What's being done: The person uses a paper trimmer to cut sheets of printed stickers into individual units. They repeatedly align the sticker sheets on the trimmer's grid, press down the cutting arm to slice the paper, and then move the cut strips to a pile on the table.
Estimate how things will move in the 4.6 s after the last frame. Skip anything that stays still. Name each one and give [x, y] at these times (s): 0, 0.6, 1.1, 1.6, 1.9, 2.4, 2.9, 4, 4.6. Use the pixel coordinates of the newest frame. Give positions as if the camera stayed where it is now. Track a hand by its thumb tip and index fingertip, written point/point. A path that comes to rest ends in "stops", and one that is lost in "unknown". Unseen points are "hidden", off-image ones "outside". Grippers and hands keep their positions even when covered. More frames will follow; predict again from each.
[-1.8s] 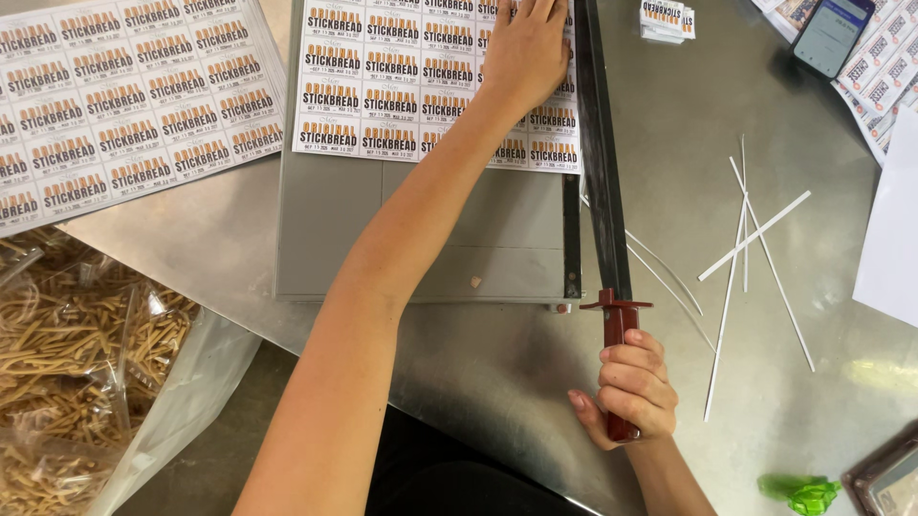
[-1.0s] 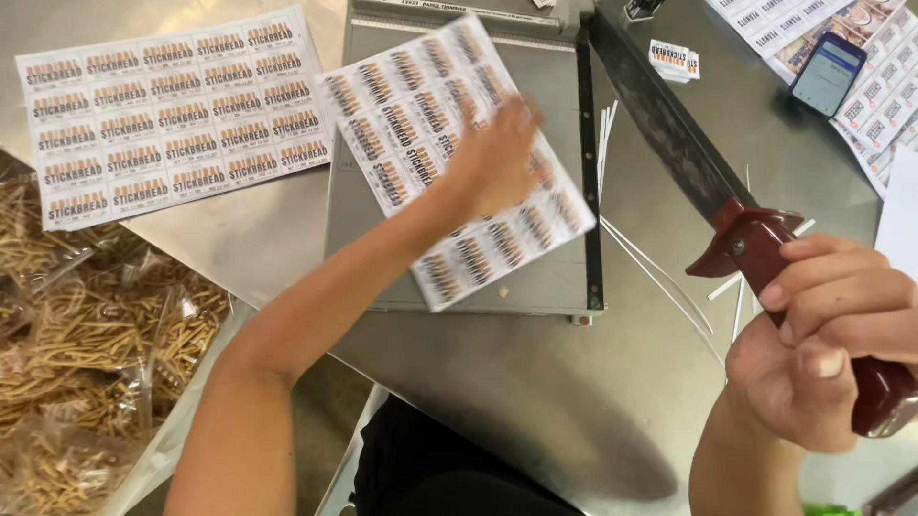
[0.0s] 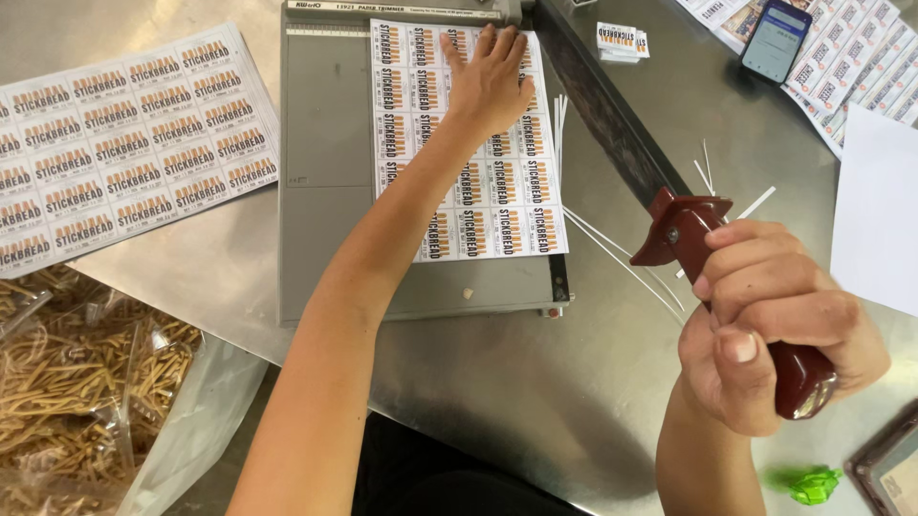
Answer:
paper trimmer cutting arm with red handle: [648, 172] [648, 172] [615, 197] [595, 214] [592, 219] [588, 221] [579, 224] [676, 159] [665, 161]
Stickbread sticker sheet: [465, 140] [467, 141] [465, 141] [462, 140] [463, 141] [463, 143] [463, 146] [410, 133] [425, 107]
left hand: [526, 80]/[519, 36] [527, 79]/[519, 35] [524, 79]/[516, 36] [524, 84]/[514, 39] [524, 83]/[516, 39] [522, 83]/[515, 50] [520, 84]/[507, 38] [525, 115]/[499, 60] [531, 76]/[516, 34]
right hand: [733, 325]/[752, 326] [728, 325]/[747, 326] [641, 359]/[663, 359] [596, 378]/[621, 382] [593, 379]/[618, 383] [590, 383]/[615, 386] [574, 389]/[599, 396] [785, 375]/[768, 312] [740, 331]/[744, 306]

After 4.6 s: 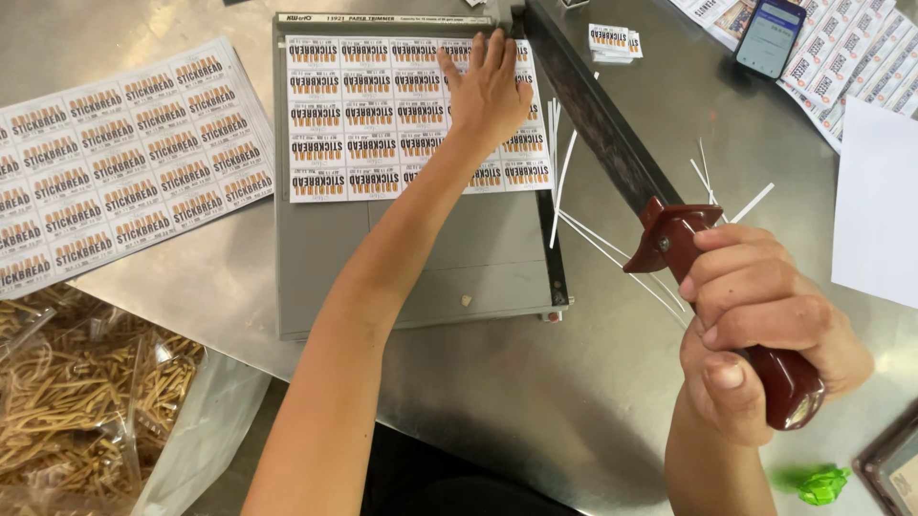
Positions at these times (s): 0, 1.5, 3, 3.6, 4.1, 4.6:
paper trimmer cutting arm with red handle: [641, 179] [583, 216] [635, 181] [639, 183] [640, 181] [635, 190]
Stickbread sticker sheet: [416, 116] [410, 120] [402, 168] [451, 144] stops
left hand: [520, 82]/[505, 40] [513, 87]/[496, 45] [451, 104]/[411, 55] [521, 85]/[509, 38] stops
right hand: [718, 354]/[725, 326] [597, 384]/[621, 381] [727, 353]/[740, 332] [713, 353]/[727, 330] [716, 353]/[728, 328] [692, 356]/[706, 336]

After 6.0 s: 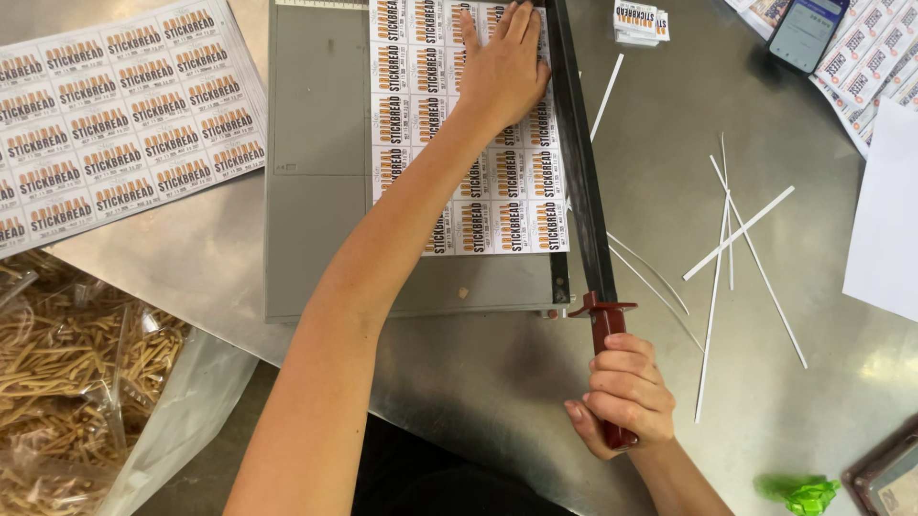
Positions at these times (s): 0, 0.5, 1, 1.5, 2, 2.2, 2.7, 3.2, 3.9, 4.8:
paper trimmer cutting arm with red handle: [588, 218] [582, 218] [581, 219] [625, 221] [665, 203] [665, 203] [665, 203] [681, 212] [663, 218] [626, 225]
Stickbread sticker sheet: [466, 123] [465, 125] [466, 128] [472, 126] [410, 148] [409, 151] [423, 147] [488, 103] [483, 94] [482, 94]
thin white paper offcut: hidden hidden hidden hidden hidden [605, 126] hidden hidden [655, 194] [655, 194]
left hand: [538, 61]/[530, 14] [538, 60]/[529, 12] [536, 59]/[530, 6] [539, 59]/[533, 16] [452, 135]/[435, 60] [344, 181]/[262, 122] [378, 114]/[371, 31] [551, 88]/[543, 33] [542, 75]/[531, 19] [542, 78]/[530, 21]
right hand: [570, 396]/[590, 404] [559, 394]/[581, 403] [560, 400]/[581, 405] [635, 426]/[673, 411] [594, 209]/[617, 191] [579, 195]/[592, 174] [753, 292]/[757, 217] [716, 437]/[747, 379] [698, 413]/[706, 389] [626, 399]/[648, 403]

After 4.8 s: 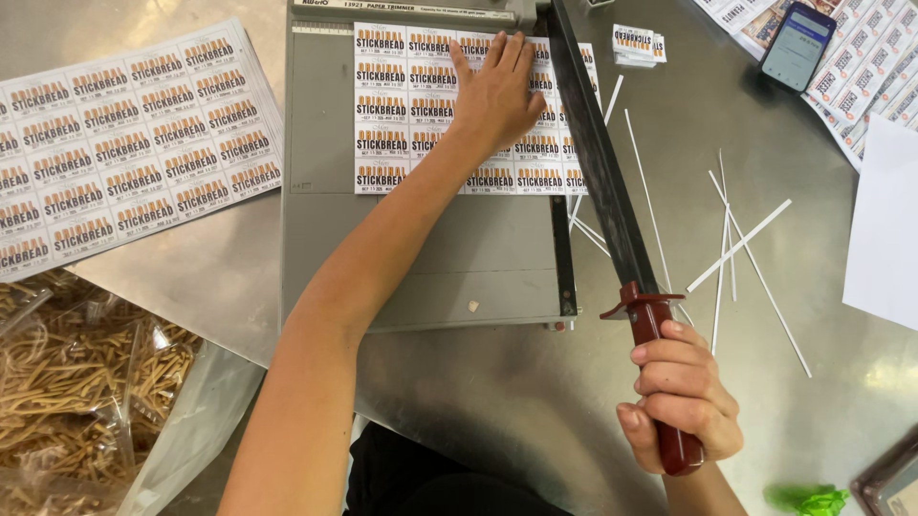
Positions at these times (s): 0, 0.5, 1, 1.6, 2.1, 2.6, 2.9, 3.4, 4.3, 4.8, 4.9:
paper trimmer cutting arm with red handle: [620, 232] [606, 237] [600, 242] [589, 244] [589, 244] [590, 244] [597, 243] [706, 183] [665, 202] [637, 222] [629, 224]
Stickbread sticker sheet: [479, 112] [477, 112] [476, 114] [457, 114] [453, 113] [458, 114] [461, 110] [499, 130] [518, 109] stops
left hand: [536, 96]/[524, 44] [536, 97]/[524, 46] [536, 98]/[523, 48] [531, 98]/[520, 48] [532, 98]/[520, 47] [536, 99]/[524, 48] [541, 94]/[528, 43] [519, 100]/[513, 49] [539, 76]/[532, 34] stops
right hand: [625, 399]/[646, 403] [600, 400]/[623, 409] [587, 398]/[611, 409] [575, 396]/[600, 412] [572, 397]/[597, 413] [573, 398]/[598, 414] [592, 413]/[614, 410] [916, 374]/[865, 352] [770, 397]/[777, 386] [684, 418]/[691, 404] [671, 420]/[678, 407]

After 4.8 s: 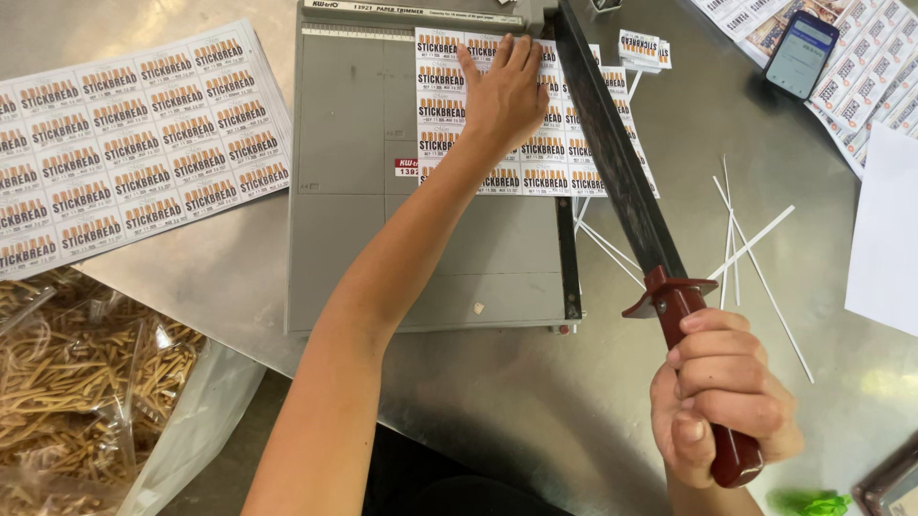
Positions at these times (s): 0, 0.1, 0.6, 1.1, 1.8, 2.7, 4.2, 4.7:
paper trimmer cutting arm with red handle: [641, 222] [633, 224] [613, 235] [603, 242] [594, 249] [685, 188] [663, 207] [634, 225]
Stickbread sticker sheet: [516, 115] [516, 115] [510, 115] [506, 114] [485, 115] [489, 116] [541, 114] [537, 116]
right hand: [689, 414]/[695, 402] [676, 417]/[682, 404] [615, 415]/[636, 412] [595, 410]/[615, 414] [575, 414]/[600, 423] [808, 404]/[791, 375] [747, 396]/[757, 381] [665, 412]/[678, 403]

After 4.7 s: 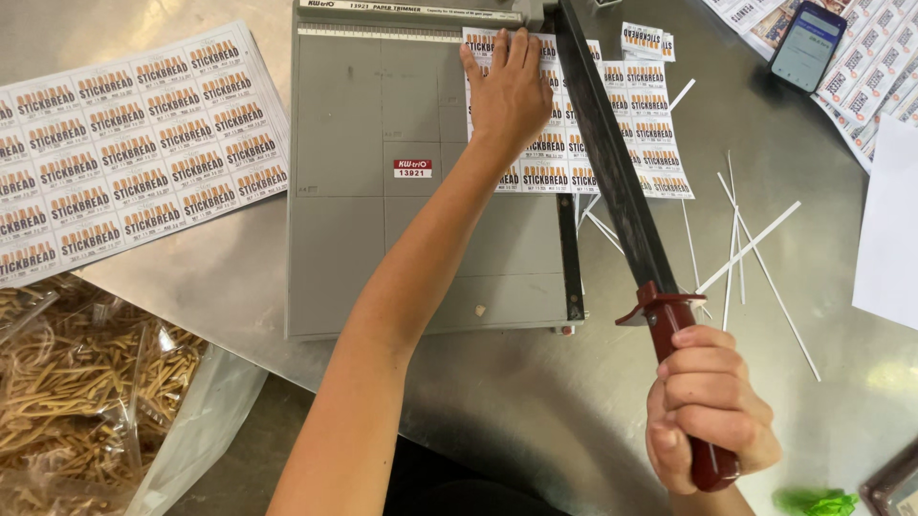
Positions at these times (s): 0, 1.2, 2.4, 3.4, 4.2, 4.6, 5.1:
paper trimmer cutting arm with red handle: [637, 232] [604, 241] [599, 245] [726, 190] [667, 211] [633, 226] [616, 234]
Stickbread sticker sheet: [539, 113] [534, 111] [517, 109] [570, 105] [569, 106] [566, 106] [561, 107]
right hand: [667, 424]/[680, 414] [596, 410]/[615, 417] [578, 413]/[601, 419] [902, 369]/[902, 365] [725, 412]/[736, 398] [647, 420]/[661, 411] [613, 411]/[634, 415]

